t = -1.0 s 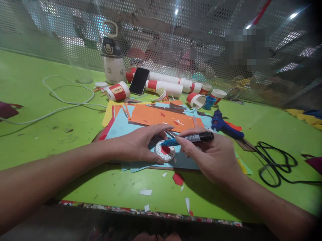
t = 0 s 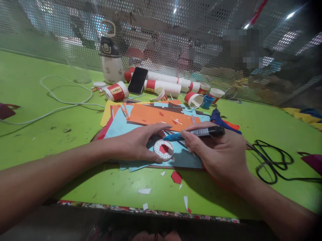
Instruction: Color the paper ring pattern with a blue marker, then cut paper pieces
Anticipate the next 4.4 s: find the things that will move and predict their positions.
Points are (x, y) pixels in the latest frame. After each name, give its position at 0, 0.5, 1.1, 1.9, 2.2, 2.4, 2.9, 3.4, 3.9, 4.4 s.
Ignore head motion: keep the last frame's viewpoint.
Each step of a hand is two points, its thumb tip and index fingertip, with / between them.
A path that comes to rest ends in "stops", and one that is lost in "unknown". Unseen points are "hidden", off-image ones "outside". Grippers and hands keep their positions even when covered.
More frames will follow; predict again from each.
black marker with blue tip: (195, 134) (186, 137) (185, 138) (192, 134) (191, 135) (189, 136) (187, 135) (187, 135) (191, 136) (187, 136)
right hand: (182, 134)/(183, 136) (177, 137)/(179, 140) (176, 139)/(176, 139) (181, 133)/(185, 139) (181, 133)/(183, 138) (178, 134)/(180, 138) (175, 134)/(179, 140) (174, 134)/(181, 143) (180, 132)/(187, 144) (176, 134)/(181, 143)

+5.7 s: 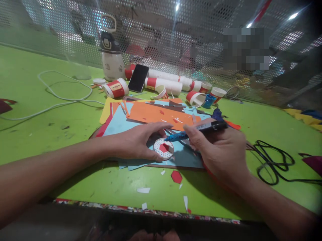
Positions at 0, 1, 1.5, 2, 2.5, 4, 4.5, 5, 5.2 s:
black marker with blue tip: (196, 132) (189, 134) (188, 133) (212, 124) (225, 117) (226, 87) (226, 84) (227, 82) (231, 81)
left hand: (164, 160)/(173, 128) (164, 159)/(173, 127) (164, 159)/(173, 128) (163, 159)/(173, 129) (165, 157)/(171, 127) (157, 154)/(166, 126) stops
right hand: (184, 127)/(195, 147) (177, 132)/(185, 145) (176, 131)/(182, 142) (196, 120)/(203, 138) (222, 106)/(217, 121) (227, 78)/(231, 78) unknown

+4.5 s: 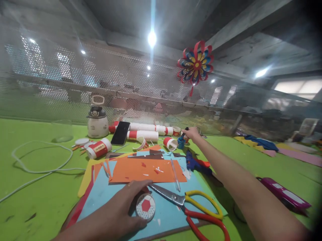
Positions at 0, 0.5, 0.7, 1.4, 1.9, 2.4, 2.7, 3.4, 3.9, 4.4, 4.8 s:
black marker with blue tip: (189, 131) (188, 129) (191, 129) (181, 156) (176, 174) (168, 180) (166, 183) (161, 189) (160, 189) (160, 192) (166, 186)
left hand: (143, 222)/(150, 182) (143, 222)/(150, 183) (144, 221)/(150, 183) (147, 223)/(150, 181) (148, 231)/(150, 179) (146, 222)/(150, 179) (148, 225)/(150, 178) stops

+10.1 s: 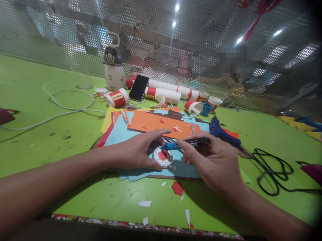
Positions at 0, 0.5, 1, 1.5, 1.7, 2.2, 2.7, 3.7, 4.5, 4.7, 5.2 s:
black marker with blue tip: (186, 145) (185, 148) (186, 148) (195, 145) (191, 145) (186, 146) (184, 147) (188, 144) (185, 144) stops
right hand: (180, 143)/(183, 145) (178, 148)/(181, 150) (178, 147)/(182, 150) (189, 142)/(192, 147) (187, 140)/(188, 143) (180, 144)/(183, 147) (178, 146)/(180, 148) (182, 140)/(184, 143) (179, 140)/(183, 145) (176, 139)/(183, 145) (176, 139)/(181, 144)

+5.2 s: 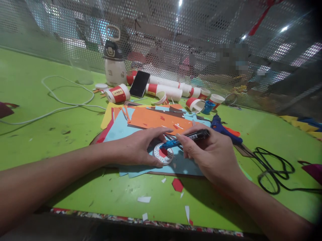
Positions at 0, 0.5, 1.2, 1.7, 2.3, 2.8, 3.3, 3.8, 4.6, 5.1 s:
right hand: (177, 136)/(182, 141) (186, 133)/(189, 139) (181, 136)/(186, 141) (177, 132)/(187, 145) (184, 134)/(191, 146) (179, 135)/(185, 144) (176, 135)/(183, 143) (176, 136)/(182, 143) (181, 132)/(185, 139) (180, 134)/(185, 141)

